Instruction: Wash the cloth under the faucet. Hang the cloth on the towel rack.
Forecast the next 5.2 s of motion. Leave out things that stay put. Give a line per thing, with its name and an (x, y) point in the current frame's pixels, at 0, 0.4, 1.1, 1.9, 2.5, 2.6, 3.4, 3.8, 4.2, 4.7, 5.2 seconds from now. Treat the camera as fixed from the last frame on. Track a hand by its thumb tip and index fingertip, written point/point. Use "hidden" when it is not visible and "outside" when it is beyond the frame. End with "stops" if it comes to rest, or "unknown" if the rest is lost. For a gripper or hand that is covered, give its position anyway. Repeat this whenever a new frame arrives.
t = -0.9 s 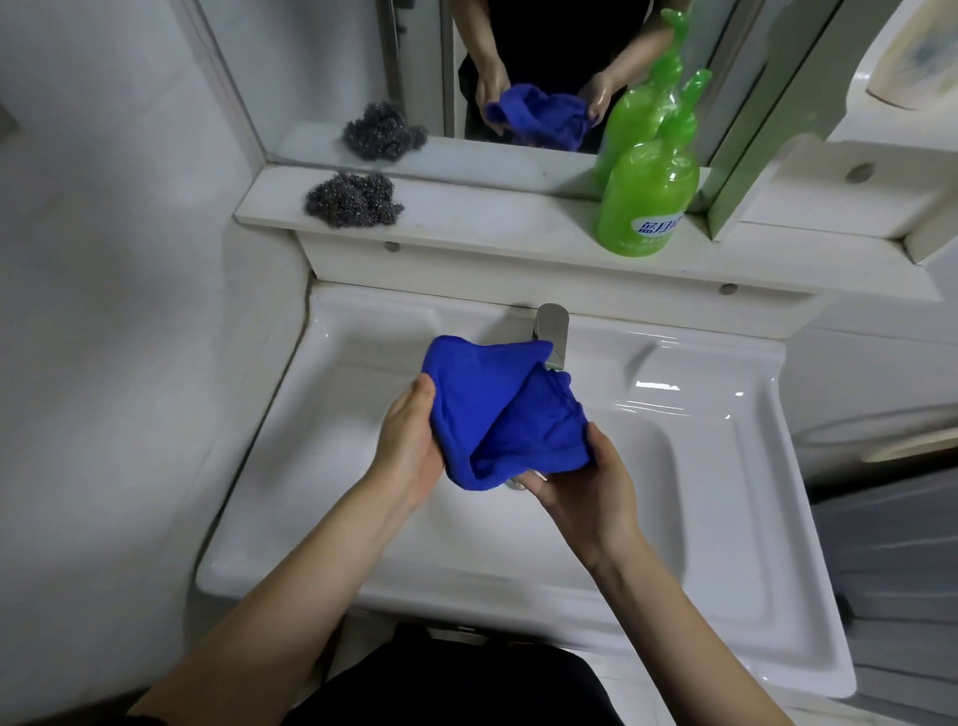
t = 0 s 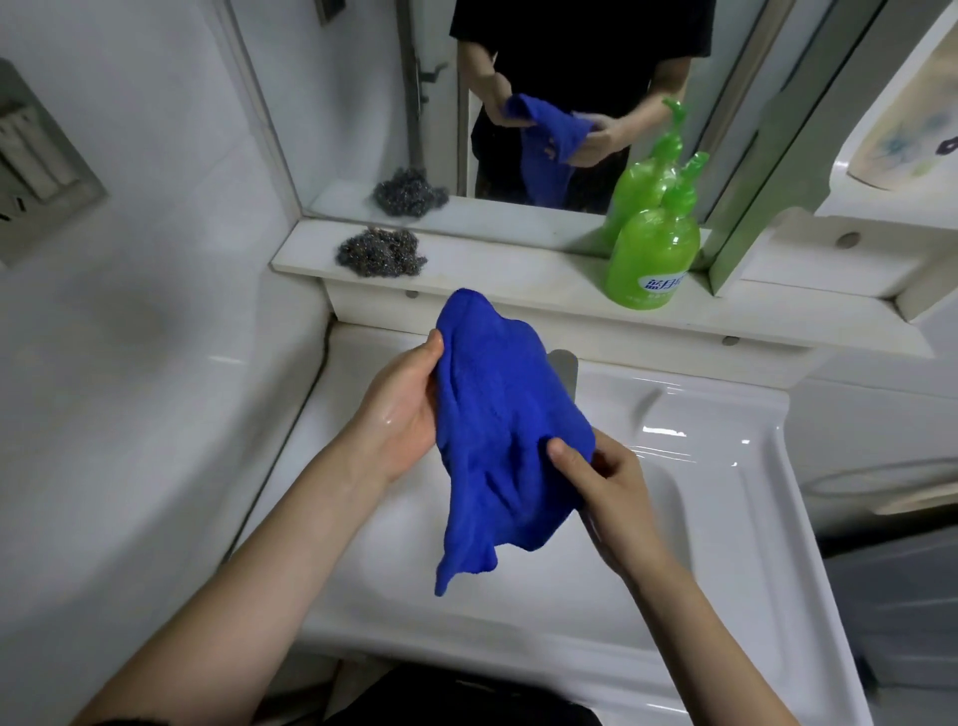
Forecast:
blue cloth: (501, 427) (511, 529) outside outside outside outside outside outside outside outside outside
left hand: (441, 332)/(483, 337) (426, 503)/(441, 506) (477, 553)/(486, 555) outside outside outside outside outside outside outside outside
right hand: (549, 436)/(540, 453) (538, 527)/(551, 564) outside outside outside outside outside outside outside outside unknown

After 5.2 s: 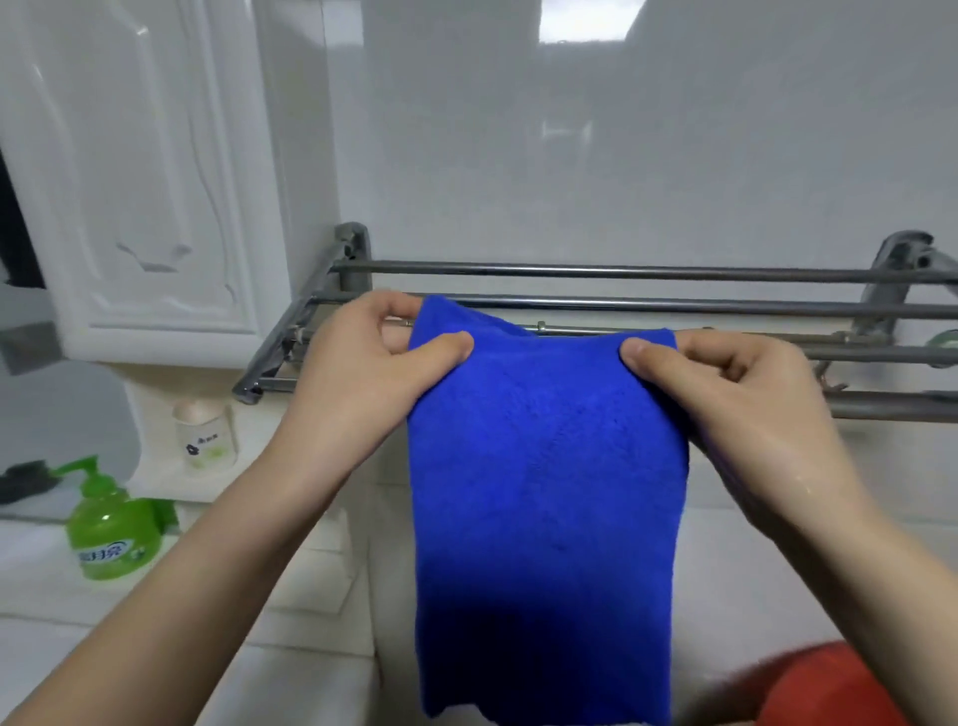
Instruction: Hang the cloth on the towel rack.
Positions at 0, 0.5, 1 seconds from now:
blue cloth: (545, 509) (538, 479) (531, 477)
left hand: (466, 331)/(447, 314) (462, 351)/(440, 299) (472, 351)/(458, 385)
right hand: (624, 344)/(614, 371) (595, 357)/(671, 371) (603, 373)/(596, 394)

